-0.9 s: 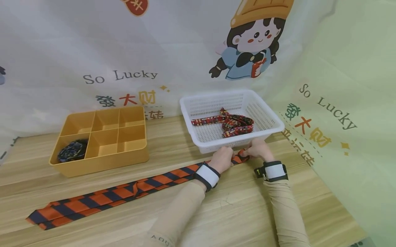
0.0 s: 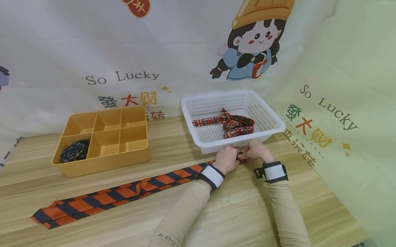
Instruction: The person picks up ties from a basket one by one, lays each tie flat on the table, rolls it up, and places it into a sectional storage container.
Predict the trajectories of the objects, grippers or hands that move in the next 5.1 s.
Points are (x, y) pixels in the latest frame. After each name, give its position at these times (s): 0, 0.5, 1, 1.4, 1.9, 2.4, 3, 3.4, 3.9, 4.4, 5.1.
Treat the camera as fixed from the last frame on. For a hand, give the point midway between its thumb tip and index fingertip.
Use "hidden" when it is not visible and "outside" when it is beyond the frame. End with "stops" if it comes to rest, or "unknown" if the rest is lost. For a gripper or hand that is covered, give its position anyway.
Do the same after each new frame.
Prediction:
orange and navy striped tie: (144, 187) (147, 186) (151, 185) (152, 184) (152, 184) (151, 184) (150, 185) (149, 186) stops
left hand: (230, 156) (228, 158) (230, 159) (231, 158) (230, 158) (227, 157) (222, 156) (217, 158) (213, 163) (208, 164) (206, 165)
right hand: (234, 154) (234, 150) (233, 153) (232, 153) (229, 152) (226, 154) (220, 156) (216, 154) (215, 159) (212, 163) (208, 165)

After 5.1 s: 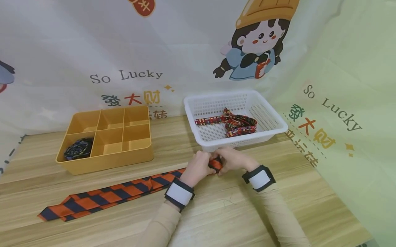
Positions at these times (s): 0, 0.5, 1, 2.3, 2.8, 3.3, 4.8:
left hand: (208, 165) (203, 167) (201, 166) (196, 167) stops
right hand: (211, 164) (208, 164) (204, 165) (199, 167) stops

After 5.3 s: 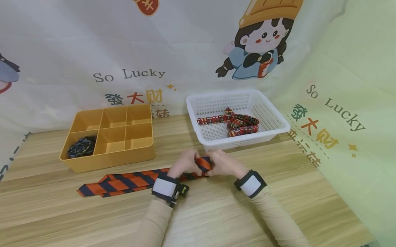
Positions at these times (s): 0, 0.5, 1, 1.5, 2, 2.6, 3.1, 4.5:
orange and navy striped tie: (152, 177) (153, 176) (152, 176) (156, 176) (163, 175) (164, 175) (192, 168) (184, 170)
left hand: (195, 165) (199, 165) (192, 168) (195, 164) (192, 177) (196, 164) (190, 165) (178, 167)
right hand: (201, 165) (201, 165) (199, 165) (200, 161) (200, 159) (194, 159) (192, 165) (184, 168)

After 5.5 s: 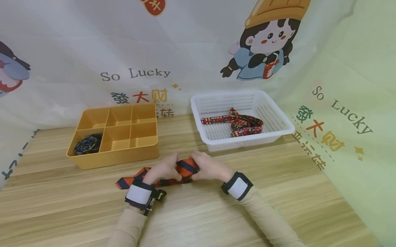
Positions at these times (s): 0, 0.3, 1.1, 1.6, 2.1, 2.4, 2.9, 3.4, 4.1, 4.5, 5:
left hand: (177, 168) (184, 165) (181, 167) (181, 168) (183, 165) (178, 167) (178, 166) (182, 167) (169, 171) (182, 165) (177, 166)

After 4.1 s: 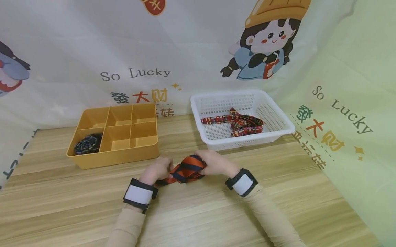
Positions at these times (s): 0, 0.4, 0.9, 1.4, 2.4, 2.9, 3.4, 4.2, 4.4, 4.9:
orange and navy striped tie: (189, 169) (186, 169) (187, 166) (185, 166) (180, 165) (178, 170) (179, 170) (185, 168) (183, 168) (179, 166)
left hand: (169, 171) (182, 165) (177, 166) (178, 163) (173, 156) (170, 158) (175, 157) (181, 165) (184, 166) (176, 162)
right hand: (192, 163) (186, 164) (187, 165) (185, 164) (181, 160) (179, 162) (180, 165) (185, 168) (185, 169) (186, 164)

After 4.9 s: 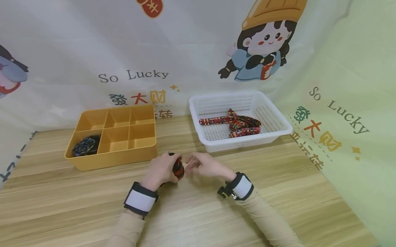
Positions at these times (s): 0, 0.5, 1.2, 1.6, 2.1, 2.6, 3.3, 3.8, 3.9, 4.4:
orange and navy striped tie: (177, 167) (111, 127) (120, 141) (120, 142) (117, 144) stops
red multicolor plaid tie: (240, 123) (240, 123) (240, 123) (240, 123) (240, 123) (240, 123) (238, 125) (236, 123) (234, 119) (214, 127)
left hand: (175, 164) (115, 128) (124, 140) (129, 134) (192, 153) (201, 152) (203, 154) (203, 154) (203, 153) (198, 141)
right hand: (185, 165) (187, 161) (188, 161) (189, 160) (192, 153) (229, 122) (234, 125) (232, 120) (230, 114) (213, 120)

